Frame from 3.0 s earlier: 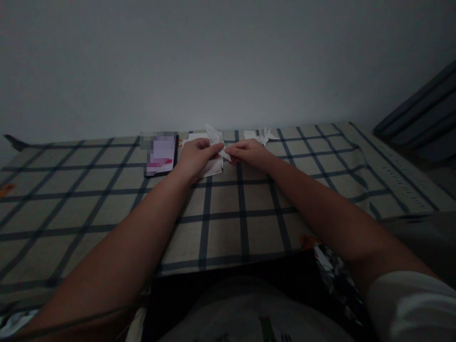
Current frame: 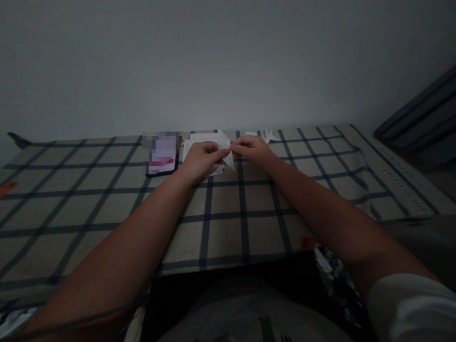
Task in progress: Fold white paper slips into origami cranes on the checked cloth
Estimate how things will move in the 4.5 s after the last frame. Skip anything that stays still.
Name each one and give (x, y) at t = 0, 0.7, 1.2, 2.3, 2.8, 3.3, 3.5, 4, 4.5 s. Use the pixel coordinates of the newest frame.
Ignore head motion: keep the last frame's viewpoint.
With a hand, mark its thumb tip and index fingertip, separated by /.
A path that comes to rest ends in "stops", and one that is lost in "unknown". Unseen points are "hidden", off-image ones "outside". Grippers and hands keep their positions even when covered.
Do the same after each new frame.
white origami paper crane: (226, 150) (229, 150) (230, 150) (231, 146) stops
left hand: (231, 151)/(223, 158) (232, 151)/(227, 156) (228, 150)/(226, 153) (228, 148)/(228, 150) (230, 148)/(229, 148) (233, 152)/(227, 152) (232, 150)/(225, 151) (230, 149)/(227, 150) (231, 148)/(230, 151)

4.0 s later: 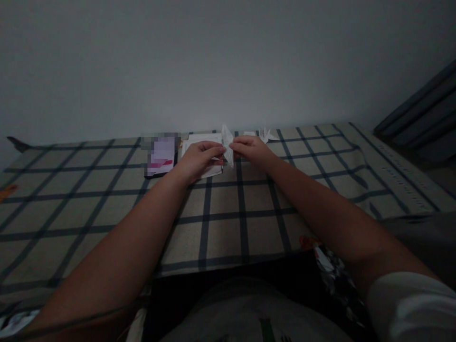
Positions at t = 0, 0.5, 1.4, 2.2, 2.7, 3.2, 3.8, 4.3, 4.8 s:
right hand: (228, 146)/(231, 152) (229, 146)/(235, 150) (226, 149)/(233, 154) (227, 151)/(229, 148) (224, 158)/(224, 154) (225, 155)/(224, 153) (227, 153)/(227, 153) stops

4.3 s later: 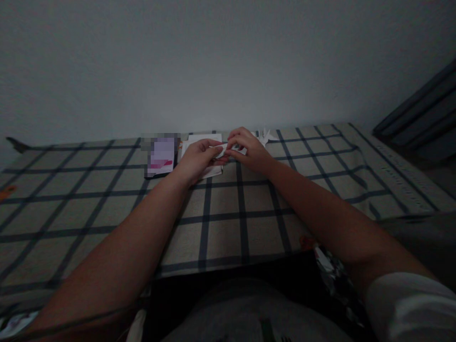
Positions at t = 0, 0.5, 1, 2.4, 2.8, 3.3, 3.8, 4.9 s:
left hand: (225, 149)/(222, 147) (228, 153)/(225, 150) (227, 149)/(224, 144) (229, 153)/(224, 153) (228, 154)/(222, 156) stops
right hand: (225, 153)/(227, 151) (228, 152)/(228, 152) (229, 141)/(230, 127) (226, 149)/(227, 153) stops

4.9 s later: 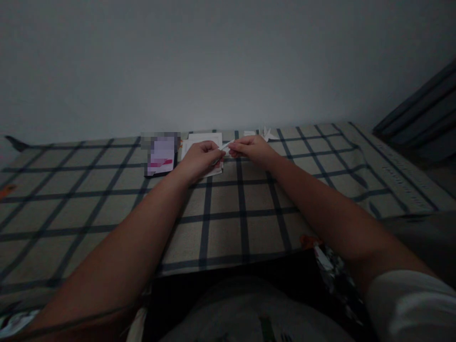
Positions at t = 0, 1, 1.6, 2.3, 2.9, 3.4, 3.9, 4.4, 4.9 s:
left hand: (227, 154)/(220, 157) (230, 150)/(227, 154) (232, 148)/(229, 153) (228, 145)/(227, 149) (225, 145)/(226, 147) (226, 149)/(224, 150) (227, 149)/(225, 152) (230, 150)/(225, 152) (226, 149)/(223, 153)

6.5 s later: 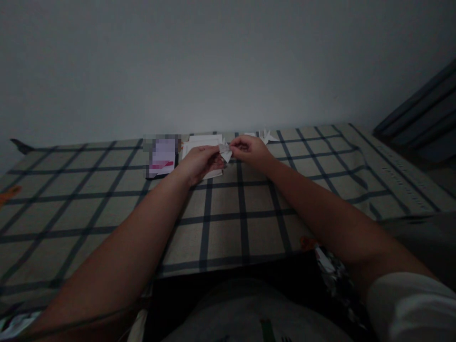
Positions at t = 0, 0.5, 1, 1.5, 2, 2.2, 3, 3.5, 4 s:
left hand: (224, 148)/(224, 150) (229, 150)/(225, 147) (223, 147)/(221, 149) (225, 148)/(221, 147) (225, 151)/(218, 142) (226, 154)/(217, 140) (224, 147)/(213, 140) (225, 151)/(217, 145) (225, 153)/(221, 151)
right hand: (229, 150)/(230, 150) (231, 143)/(234, 143) (226, 148)/(230, 152) (226, 148)/(228, 150) (228, 150)/(229, 142) (227, 152)/(229, 140) (224, 153)/(228, 148) (224, 152)/(229, 148) (228, 156)/(221, 149)

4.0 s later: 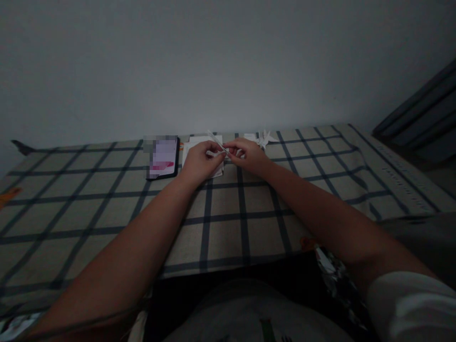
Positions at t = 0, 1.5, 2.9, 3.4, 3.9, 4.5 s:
left hand: (225, 154)/(221, 152) (224, 149)/(218, 148) (226, 155)/(219, 140) (227, 149)/(223, 153) (228, 149)/(223, 152) (223, 150)/(222, 148)
right hand: (228, 156)/(221, 150) (226, 150)/(224, 150) (226, 150)/(229, 153) (227, 148)/(231, 151) (228, 147)/(232, 152) (225, 153)/(227, 155)

